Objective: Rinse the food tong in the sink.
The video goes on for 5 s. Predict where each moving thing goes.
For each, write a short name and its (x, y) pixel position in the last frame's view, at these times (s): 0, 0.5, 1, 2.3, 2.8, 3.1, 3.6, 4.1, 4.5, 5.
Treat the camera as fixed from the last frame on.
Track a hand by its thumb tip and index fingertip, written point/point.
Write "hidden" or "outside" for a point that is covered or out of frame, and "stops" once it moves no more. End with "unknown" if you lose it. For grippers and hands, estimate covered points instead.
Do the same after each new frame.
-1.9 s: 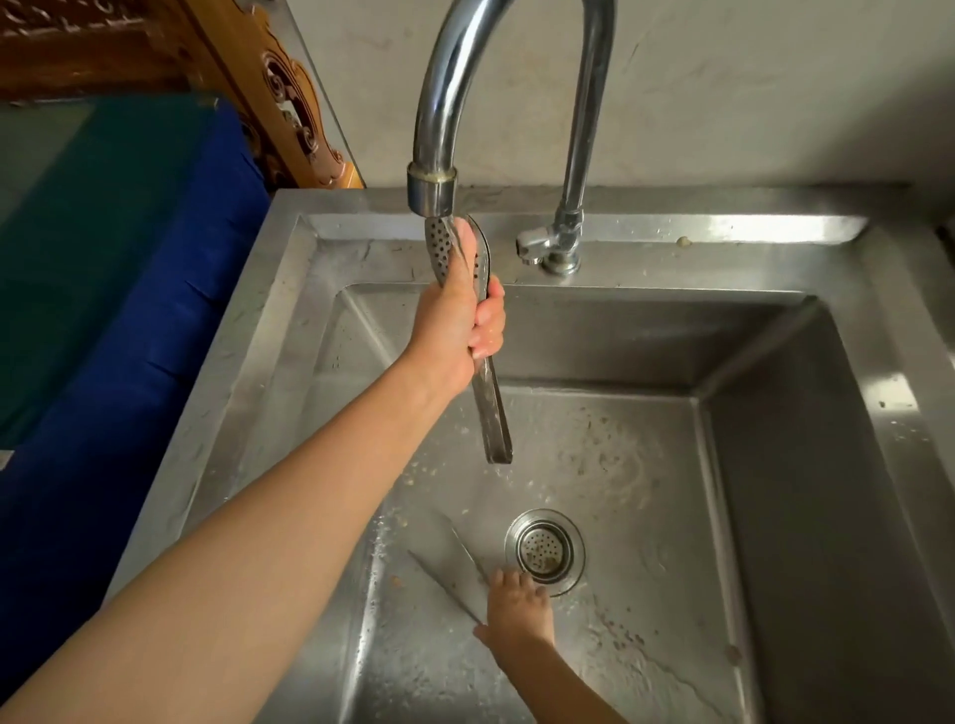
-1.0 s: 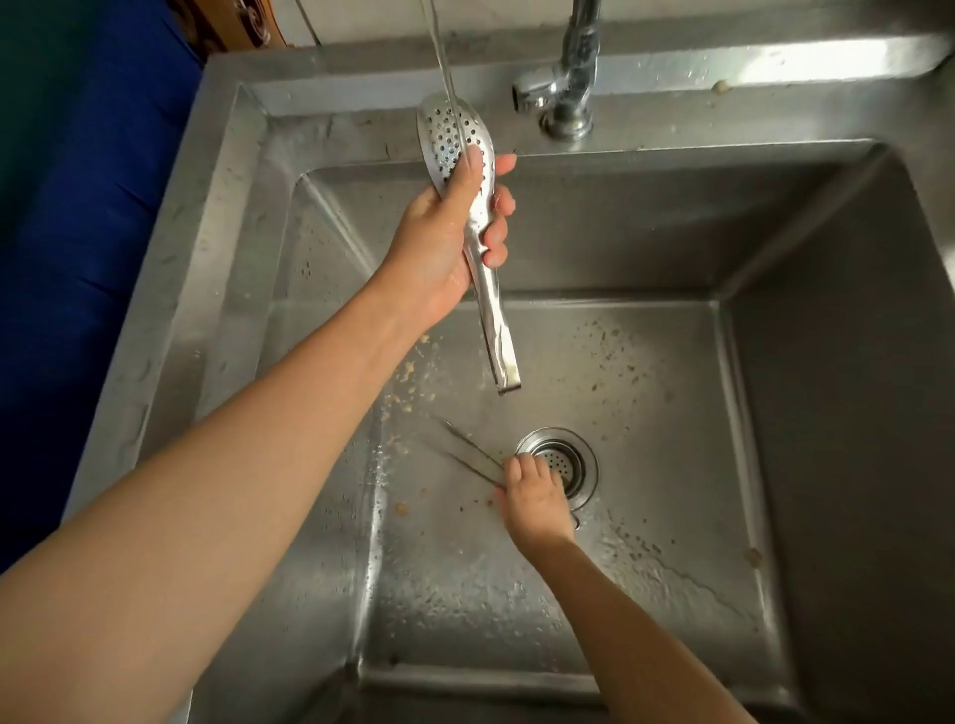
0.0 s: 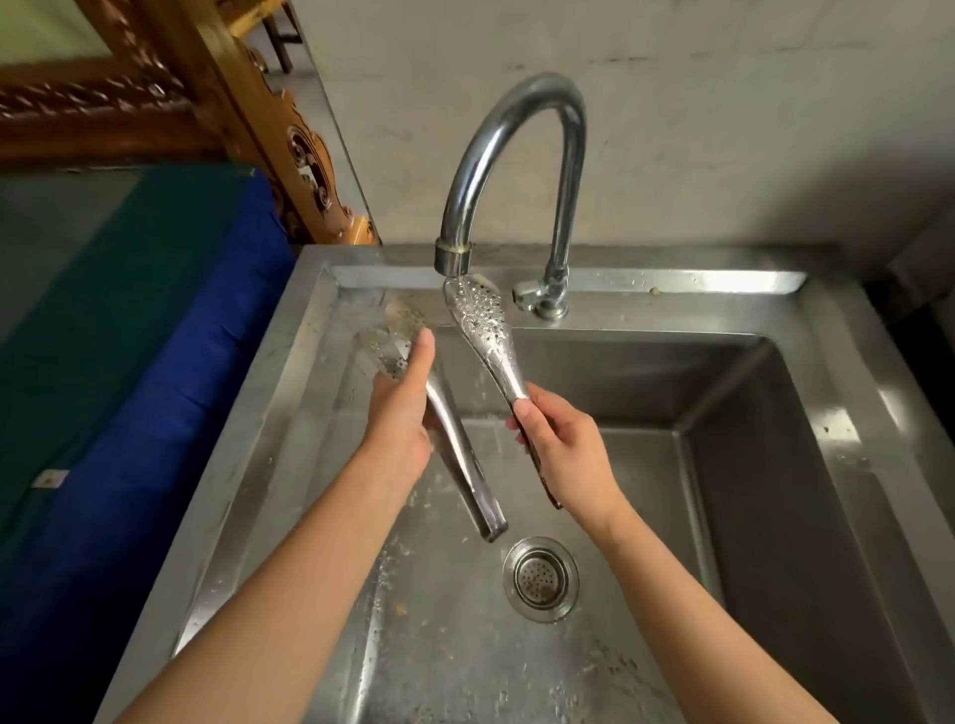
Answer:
perforated steel food tongs: (442, 425) (479, 427) (473, 403) (452, 445) (436, 428) (443, 420) (446, 406) (437, 426) (456, 413) (451, 418)
perforated steel food tongs: (509, 382) (501, 394) (512, 401) (462, 441) (443, 424) (450, 419) (456, 405) (446, 428) (465, 415) (461, 413)
left hand: (434, 327)/(426, 354) (432, 334)/(470, 344) (505, 371)/(489, 358) (477, 376)/(499, 389) (469, 434)/(449, 454) (485, 423)/(456, 448) (482, 421)/(462, 433) (485, 435)/(452, 455) (479, 416)/(466, 393) (472, 378)/(497, 395)
right hand: (515, 402)/(501, 411) (499, 419)/(503, 400) (490, 437)/(528, 427) (445, 339)/(434, 329) (426, 334)/(440, 313) (448, 278)/(451, 315) (428, 291)/(421, 310) (455, 287)/(441, 291) (467, 279)/(468, 311) (453, 310)/(438, 308)

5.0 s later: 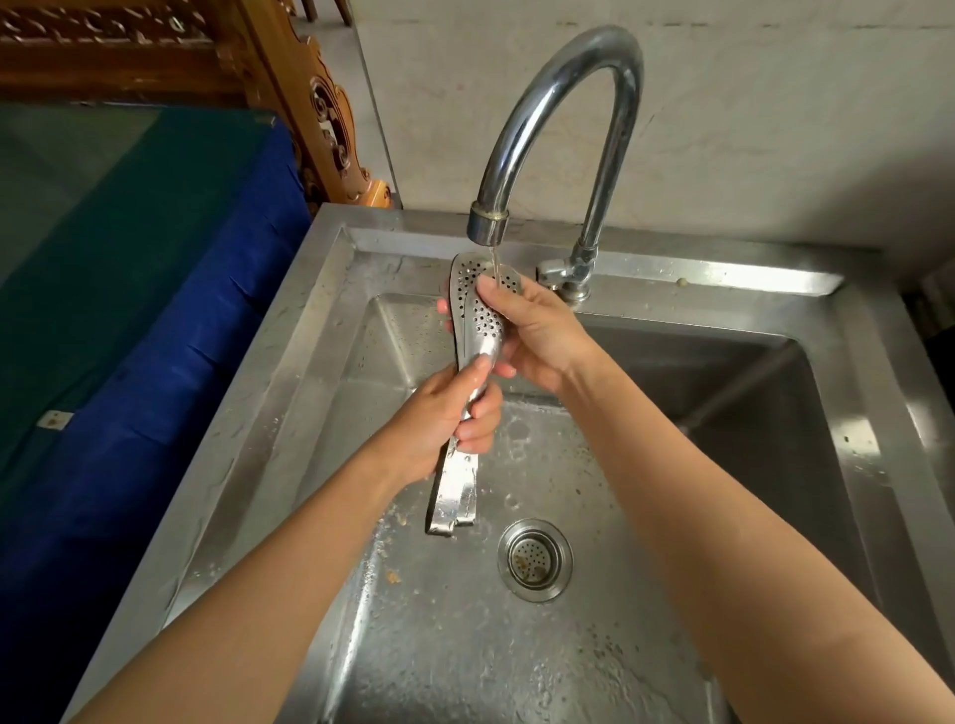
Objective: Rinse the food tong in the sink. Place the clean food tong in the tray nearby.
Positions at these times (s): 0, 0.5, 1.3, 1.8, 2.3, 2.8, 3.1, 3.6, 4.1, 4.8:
perforated steel food tongs: (466, 394) (481, 366) (419, 271) (405, 266) (490, 283) (499, 310) (499, 311) (491, 347) (499, 377) (583, 450)
perforated steel food tongs: (476, 390) (490, 363) (429, 262) (418, 254) (504, 277) (511, 303) (509, 300) (500, 338) (511, 370) (606, 472)
left hand: (491, 355)/(514, 375) (503, 338)/(506, 373) (397, 215)/(415, 247) (430, 224)/(418, 256) (538, 264)/(523, 274) (534, 268)/(520, 278) (528, 254)/(522, 297) (514, 276)/(495, 325) (530, 314)/(502, 355) (656, 377)/(624, 451)
right hand: (477, 283)/(461, 279) (537, 251)/(537, 265) (542, 285)/(492, 300) (500, 280)/(487, 310) (521, 372)/(510, 365) (528, 384)/(504, 397) (539, 330)/(527, 321) (549, 275)/(537, 305) (549, 295)/(544, 326) (676, 459)/(668, 442)

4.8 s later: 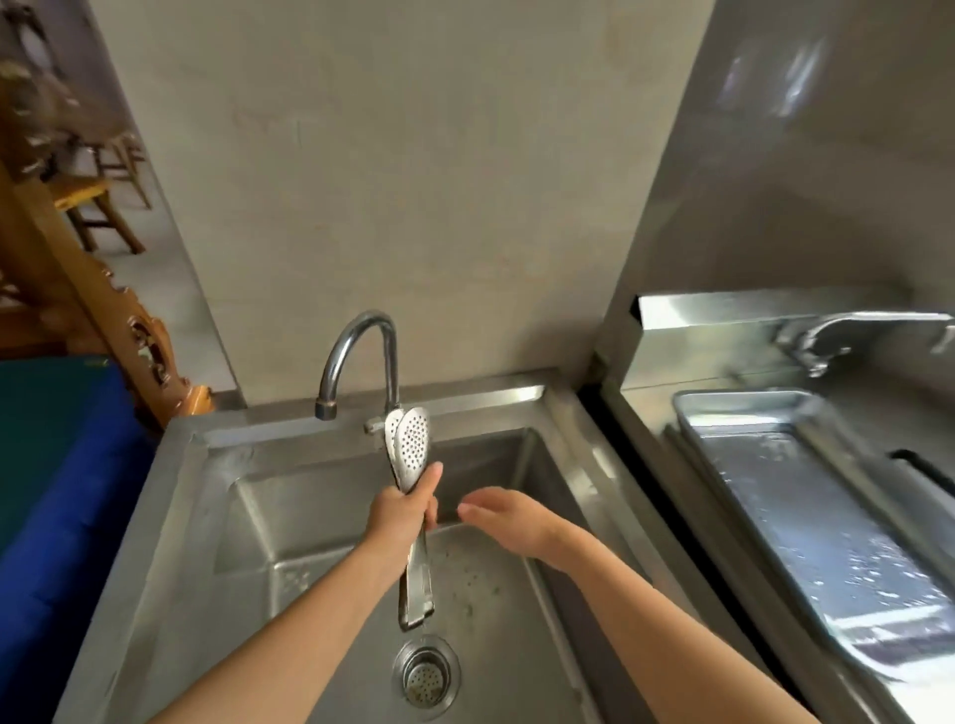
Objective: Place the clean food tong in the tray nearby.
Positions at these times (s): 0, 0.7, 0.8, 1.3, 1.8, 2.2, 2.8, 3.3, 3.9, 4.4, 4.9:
perforated steel food tongs: (412, 518) (675, 374) (713, 386) (752, 421) (617, 471) (648, 475) (695, 483) (734, 450) (729, 475) (806, 475) (816, 527)
perforated steel food tongs: (418, 514) (710, 367) (757, 379) (849, 422) (784, 442) (892, 489) (891, 524) (902, 523) stops
left hand: (438, 464)/(432, 508) (652, 296)/(690, 333) (681, 316)/(752, 347) (709, 359)/(768, 380) (624, 412)/(624, 438) (667, 440)/(654, 445) (708, 444)/(687, 451) (718, 412)/(716, 413) (590, 478)/(592, 479) (632, 516)/(635, 502) (771, 523)/(728, 506)
right hand: (457, 501)/(459, 500) (703, 400)/(734, 429) (741, 413)/(783, 437) (815, 422)/(860, 457) (767, 439)/(783, 454) (872, 508)/(898, 522) (869, 535)/(896, 545) (752, 479)/(746, 475) (764, 485)/(733, 458) (807, 481)/(815, 492) (807, 540)/(822, 553)

